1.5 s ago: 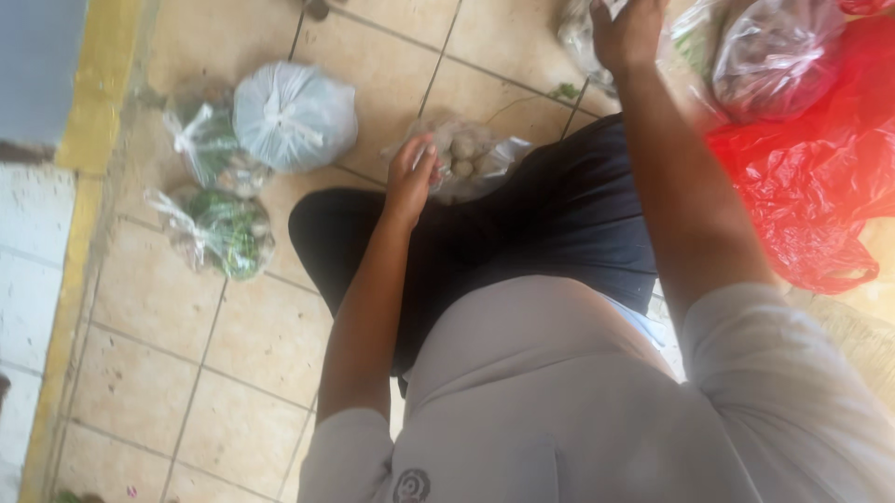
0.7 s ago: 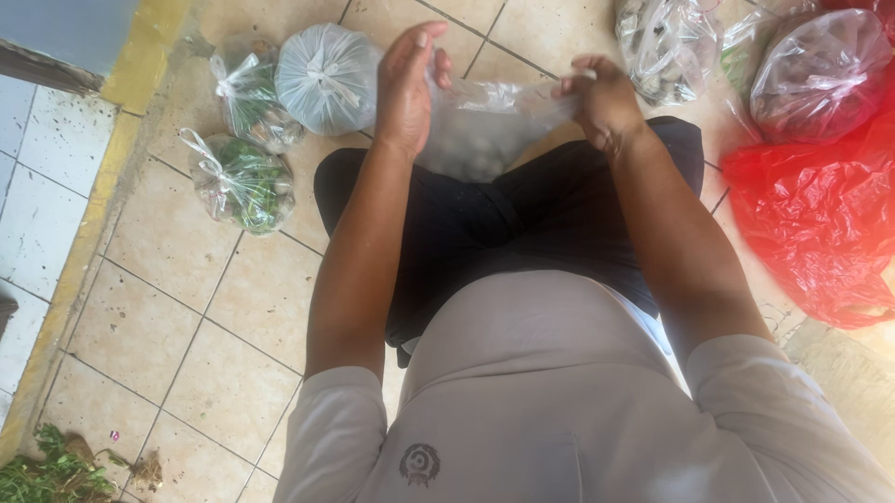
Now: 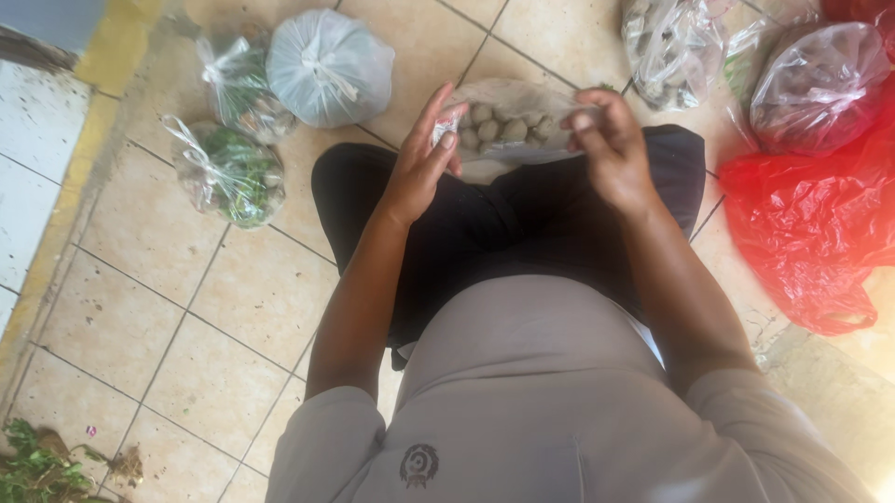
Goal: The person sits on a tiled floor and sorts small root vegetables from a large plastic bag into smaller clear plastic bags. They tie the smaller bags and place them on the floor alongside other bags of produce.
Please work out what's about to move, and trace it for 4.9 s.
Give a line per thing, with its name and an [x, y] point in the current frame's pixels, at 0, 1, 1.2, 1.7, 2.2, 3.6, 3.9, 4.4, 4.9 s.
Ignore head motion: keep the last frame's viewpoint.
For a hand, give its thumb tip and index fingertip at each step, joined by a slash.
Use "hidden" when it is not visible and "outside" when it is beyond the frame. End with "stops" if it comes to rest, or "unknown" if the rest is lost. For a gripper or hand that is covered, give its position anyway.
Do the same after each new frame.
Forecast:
clear bag of small round tubers: [508, 126] [510, 145] [498, 147] [528, 126] [497, 172] [483, 154] [491, 155] [490, 143] [479, 124]
left hand: [449, 135]/[443, 91] [410, 161]/[409, 113] [423, 161]/[421, 123] [491, 96]/[515, 73] [472, 125]/[484, 123] [492, 160]/[489, 148] [474, 129]/[466, 120] [479, 146]/[464, 140] [452, 128]/[444, 73]
right hand: [576, 123]/[575, 105] [579, 167]/[586, 147] [566, 151]/[569, 135] [537, 2]/[538, 8] [560, 109]/[518, 105] [505, 175]/[503, 166] [526, 152]/[519, 150] [532, 155]/[532, 146] [510, 130]/[508, 123]

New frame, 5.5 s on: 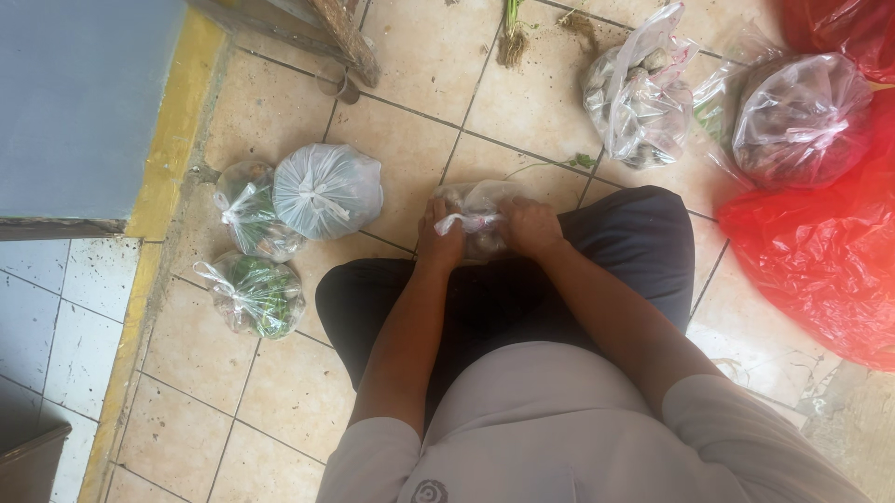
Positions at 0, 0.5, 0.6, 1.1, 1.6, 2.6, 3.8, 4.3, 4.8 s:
clear bag of small round tubers: [478, 219] [480, 223] [478, 221] [479, 216] [477, 221] [484, 214] [476, 222] [483, 228] [444, 162]
left hand: [458, 217]/[451, 203] [466, 211]/[451, 198] [468, 214]/[453, 198] [483, 221]/[472, 186] [464, 218]/[456, 219] [446, 213]/[461, 222] [482, 243]/[490, 223] [461, 218]/[462, 197] [414, 188]/[407, 182]
right hand: [497, 224]/[499, 205] [499, 223]/[501, 206] [500, 220]/[500, 203] [488, 226]/[489, 199] [500, 230]/[503, 217] [486, 233]/[482, 239] [501, 245]/[502, 239] [488, 234]/[490, 223] [441, 193]/[443, 177]

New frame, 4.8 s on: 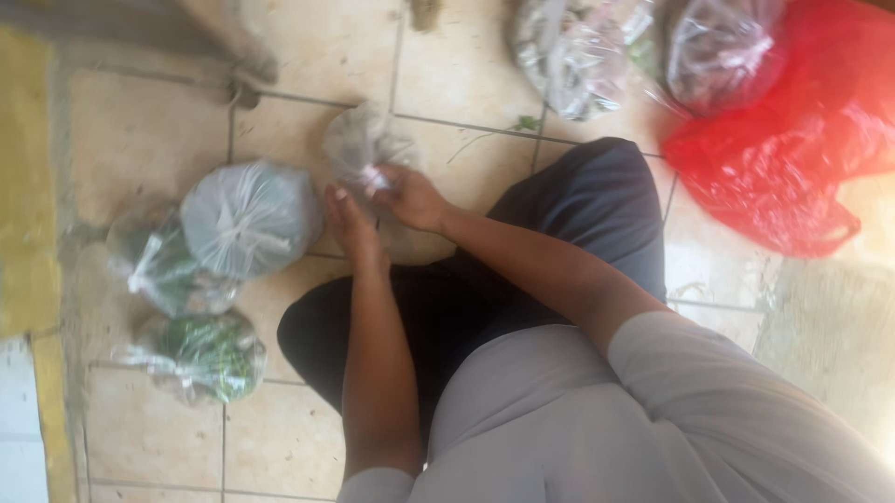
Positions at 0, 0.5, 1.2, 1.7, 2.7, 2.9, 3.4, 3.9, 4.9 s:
clear bag of small round tubers: [369, 151] [373, 155] [364, 163] [346, 174] stops
red-printed clear bag of pale tubers: [573, 53] [563, 35] [523, 105] [474, 161] [493, 155] [495, 153] [499, 154] [490, 153] [460, 153]
left hand: [343, 189]/[333, 181] [372, 183]/[353, 175] [337, 169]/[322, 154] [475, 210]/[460, 183] [446, 204]/[437, 169] [444, 200]/[429, 152] [443, 207]/[444, 161] [434, 198]/[429, 154] [418, 202]/[407, 214]
right hand: [374, 189]/[373, 169] [553, 76]/[586, 33] [486, 153]/[482, 148] [469, 245]/[470, 226] [572, 137]/[580, 113] [584, 141]/[588, 110] [607, 150]/[609, 130] [570, 146]/[577, 109] [485, 145]/[482, 123]

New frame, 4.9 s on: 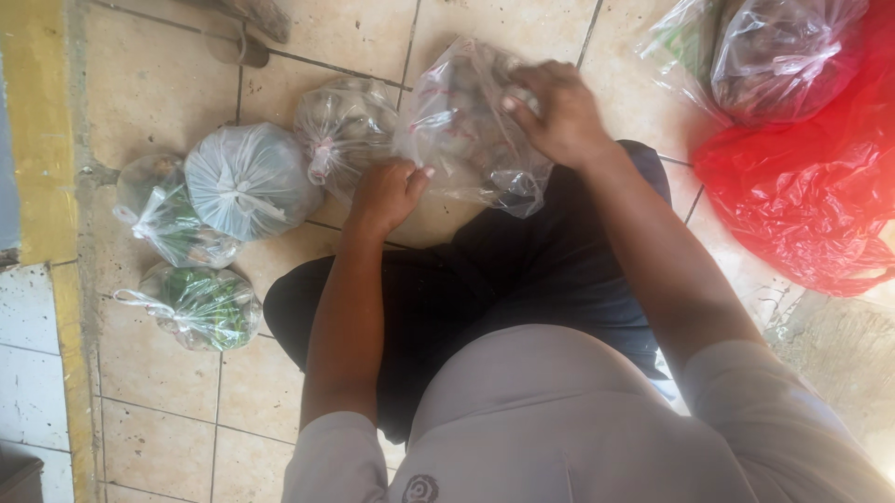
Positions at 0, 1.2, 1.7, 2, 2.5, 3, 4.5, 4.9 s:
red-printed clear bag of pale tubers: [475, 123] [485, 98] [487, 99] [487, 105] [491, 100] [488, 98] [478, 106] [480, 106]
left hand: [425, 171]/[413, 182] [507, 195]/[514, 178] [493, 161]/[496, 135] [495, 164]/[507, 129] [496, 163]/[508, 127] [515, 177]/[520, 132] [515, 185]/[524, 141] [512, 187]/[521, 145]
right hand: [503, 117]/[503, 92] [551, 128]/[529, 95] [562, 116]/[544, 108] [571, 100]/[559, 94] [564, 115]/[542, 112] [560, 115]/[547, 115] [517, 92]/[514, 51] [493, 94]/[488, 62]

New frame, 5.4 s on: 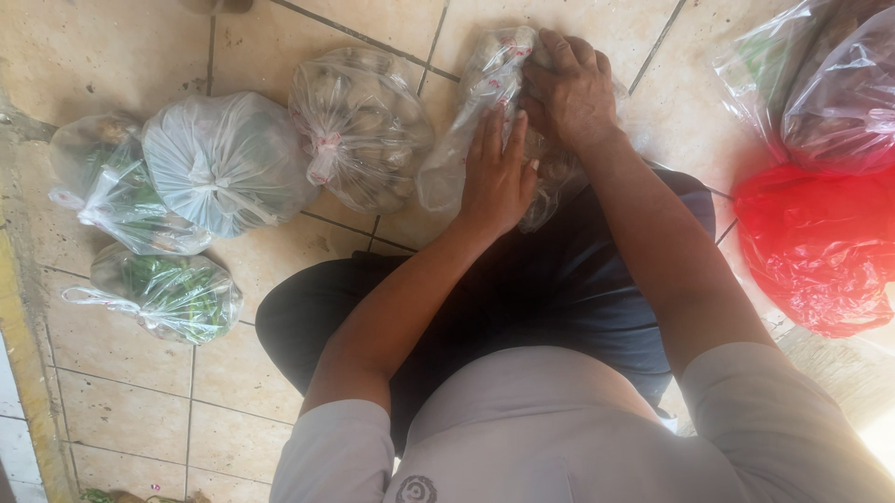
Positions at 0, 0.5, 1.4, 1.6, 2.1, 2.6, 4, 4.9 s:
red-printed clear bag of pale tubers: [512, 119] [511, 119] [533, 114] [544, 123] [549, 171] [570, 227] [561, 263] [561, 263]
translucent bag of brown root pieces: [843, 91] [843, 91] [843, 91] [843, 91] [843, 91] [843, 91] [716, 62] [554, 66]
left hand: [533, 169]/[522, 119] [541, 168]/[513, 107] [527, 178]/[525, 133] [499, 184]/[502, 162] [449, 211]/[440, 199] [490, 246]/[496, 222] [511, 212]/[499, 166] [551, 105]/[564, 84]
right hand: [529, 105]/[527, 70] [529, 102]/[527, 69] [509, 105]/[501, 64] [545, 143]/[551, 125] [528, 198]/[534, 167] [518, 198]/[535, 162] [794, 58]/[800, 38] [620, 113]/[612, 116]

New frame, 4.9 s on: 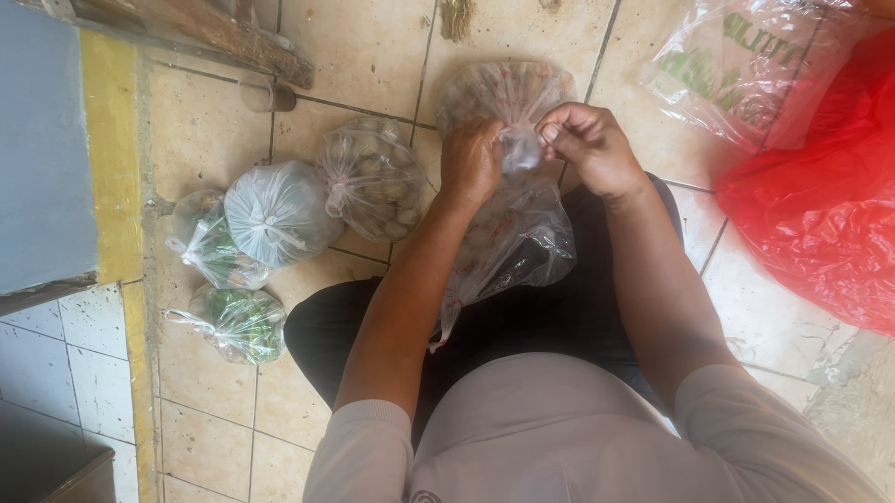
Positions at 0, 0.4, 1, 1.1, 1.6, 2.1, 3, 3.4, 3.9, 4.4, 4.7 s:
red-printed clear bag of pale tubers: [506, 240] [506, 240] [506, 240] [506, 240] [506, 240] [506, 240] [497, 248] [482, 257] [486, 233] [495, 222] [505, 226]
left hand: [499, 138]/[503, 120] [502, 151]/[503, 123] [473, 157]/[473, 134] [462, 157]/[461, 136] [405, 86]/[422, 84] [467, 156]/[427, 91] [460, 304]/[437, 280] [432, 270]/[430, 243] [433, 273]/[417, 235] [439, 227]/[433, 220] [453, 174]/[434, 152]
right hand: [543, 131]/[539, 134] [572, 109]/[562, 101] [516, 165]/[511, 154] [516, 168]/[514, 161] [605, 31]/[582, 45] [597, 107]/[595, 63] [587, 176]/[607, 146] [524, 240]/[525, 237] [531, 256]/[526, 196] [537, 259]/[525, 201] [537, 279]/[527, 230]

